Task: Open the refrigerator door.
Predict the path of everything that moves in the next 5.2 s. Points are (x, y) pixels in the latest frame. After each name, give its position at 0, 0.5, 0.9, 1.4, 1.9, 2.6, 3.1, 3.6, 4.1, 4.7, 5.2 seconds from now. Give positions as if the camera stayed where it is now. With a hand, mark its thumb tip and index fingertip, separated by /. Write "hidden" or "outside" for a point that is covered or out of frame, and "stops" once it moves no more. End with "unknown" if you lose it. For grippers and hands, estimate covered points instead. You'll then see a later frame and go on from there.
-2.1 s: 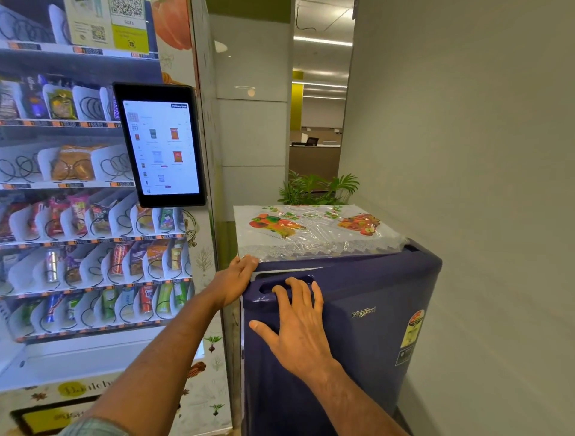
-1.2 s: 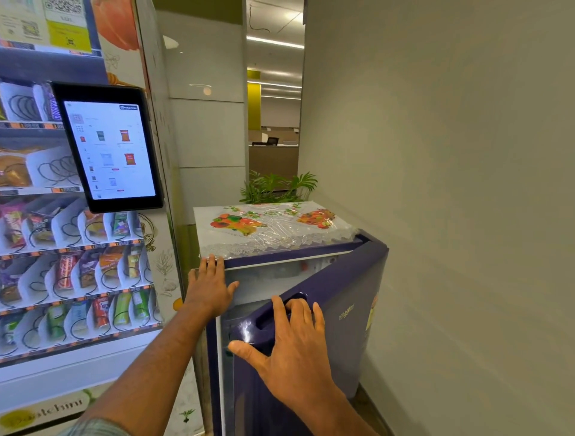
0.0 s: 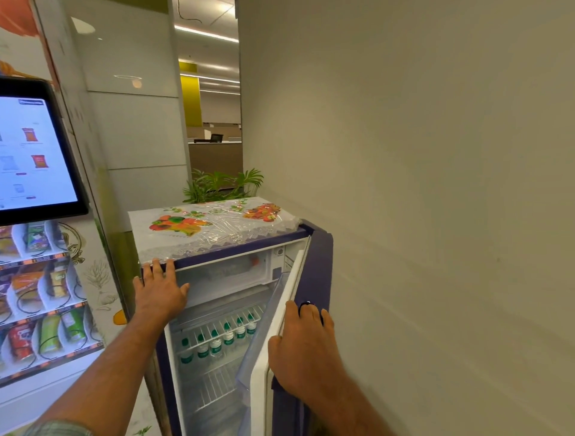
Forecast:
purple refrigerator door: (287, 351) (334, 356) (358, 360) (375, 362) (377, 358) (380, 347) (378, 347) (378, 339) (376, 333) (378, 324) (342, 323)
left hand: (188, 280)/(167, 257) (193, 279)/(173, 257) (193, 279)/(172, 259) (211, 277)/(191, 260) (313, 255)/(300, 232) (377, 252)/(365, 233) (379, 249)/(367, 241) (380, 247)/(367, 243) (381, 247)/(368, 239) (389, 242)/(371, 232) (372, 242)/(356, 227)
right hand: (275, 333)/(289, 300) (353, 346)/(351, 309) (388, 335)/(407, 295) (403, 311)/(442, 310) (420, 299)/(451, 299) (435, 285)/(459, 284) (440, 277)/(460, 276) (445, 270)/(463, 264) (445, 265)/(463, 259) (445, 261)/(460, 256) (434, 250)/(447, 244)

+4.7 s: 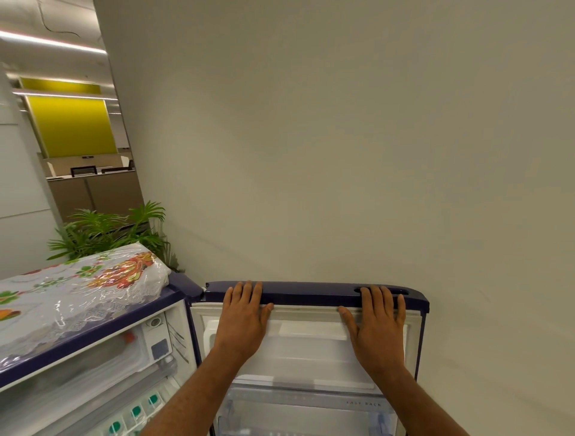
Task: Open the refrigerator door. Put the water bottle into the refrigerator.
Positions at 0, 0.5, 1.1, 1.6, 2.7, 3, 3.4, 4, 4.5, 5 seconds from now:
purple refrigerator door: (305, 376) (262, 388) stops
left hand: (268, 303)/(259, 280) (244, 307)/(231, 282) (30, 412)/(16, 367) outside outside outside outside outside outside outside
right hand: (346, 309)/(364, 295) (326, 303)/(345, 286) (182, 352)/(217, 316) (51, 422)/(108, 365) outside/(108, 419) outside/(103, 428) outside/(93, 430) outside outside outside

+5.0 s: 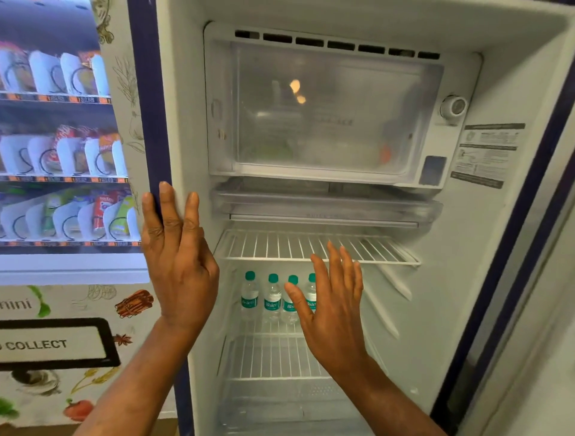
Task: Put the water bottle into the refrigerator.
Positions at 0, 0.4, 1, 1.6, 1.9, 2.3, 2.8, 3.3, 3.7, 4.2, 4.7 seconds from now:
small water bottle with teal cap: (250, 295) (250, 295) (250, 295) (250, 295) (250, 295) (250, 295) (250, 295) (247, 297) (245, 300) (242, 303) (250, 326)
left hand: (191, 230)/(184, 194) (190, 229)/(193, 195) (190, 231)/(196, 196) (190, 245)/(189, 211) (193, 250)/(187, 219) (193, 262)/(190, 228) (194, 265)/(188, 234) (194, 270)/(188, 240) (194, 269)/(186, 240) (192, 272)/(189, 241) (189, 272)/(185, 241)
right hand: (292, 284)/(313, 253) (291, 272)/(311, 248) (286, 265)/(304, 243) (273, 311)/(283, 287) (271, 302)/(280, 281) (250, 297)/(258, 277) (242, 293)/(246, 269) (242, 293)/(244, 269) (242, 295)/(243, 271) (245, 293)/(242, 278) (252, 307)/(247, 295)

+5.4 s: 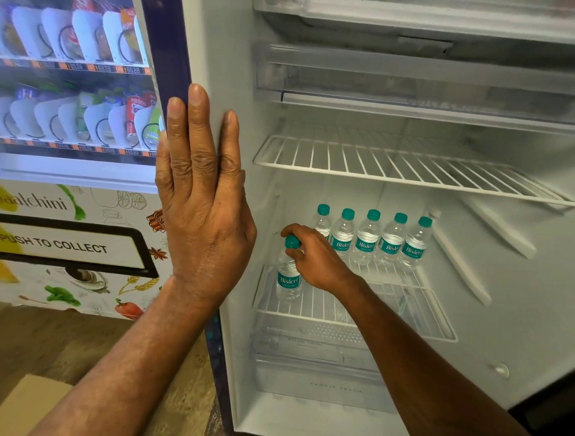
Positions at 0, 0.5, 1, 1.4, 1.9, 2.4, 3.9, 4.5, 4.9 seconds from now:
small water bottle with teal cap: (322, 225) (322, 225) (322, 225) (322, 225) (322, 225) (317, 232) (323, 270) (321, 272) (323, 276)
right hand: (290, 249)/(283, 234) (292, 249)/(289, 233) (293, 252)/(292, 231) (296, 243)/(297, 230) (329, 214)/(331, 201) (320, 228)/(317, 207) (322, 248)/(317, 234) (320, 251)/(315, 237) (322, 256)/(318, 239)

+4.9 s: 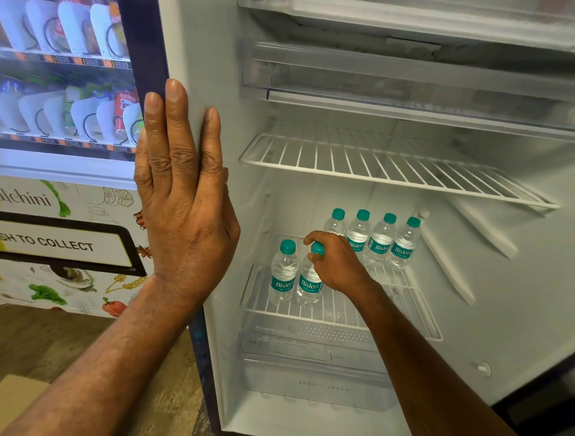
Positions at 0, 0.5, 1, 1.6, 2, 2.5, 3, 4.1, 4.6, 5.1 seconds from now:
small water bottle with teal cap: (334, 227) (334, 227) (334, 227) (334, 227) (332, 233) (330, 235) (333, 241) (350, 282) stops
left hand: (205, 167)/(196, 112) (206, 165)/(195, 111) (206, 166)/(196, 112) (208, 169)/(196, 114) (210, 169)/(198, 115) (207, 168)/(195, 113) (209, 169)/(196, 114) (207, 198)/(200, 148) stops
right hand: (310, 255)/(306, 238) (312, 258)/(308, 236) (308, 254)/(310, 237) (340, 217)/(346, 207) (334, 216)/(340, 200) (332, 225)/(334, 210) (329, 228)/(336, 221) (346, 259)/(350, 249) (337, 273)/(348, 252) (339, 275)/(349, 253)

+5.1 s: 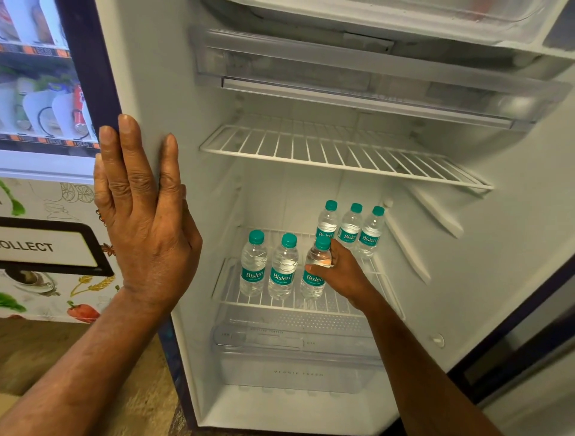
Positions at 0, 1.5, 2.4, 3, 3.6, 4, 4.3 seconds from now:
small water bottle with teal cap: (326, 223) (322, 223) (345, 247) (347, 269) stops
left hand: (166, 184)/(153, 136) (167, 190)/(164, 141) (168, 189)/(166, 144) (170, 206)/(166, 163) stops
right hand: (306, 262)/(316, 241) (316, 223)/(323, 201) (340, 243)/(353, 215) (338, 263)/(349, 234) (338, 261)/(349, 238) stops

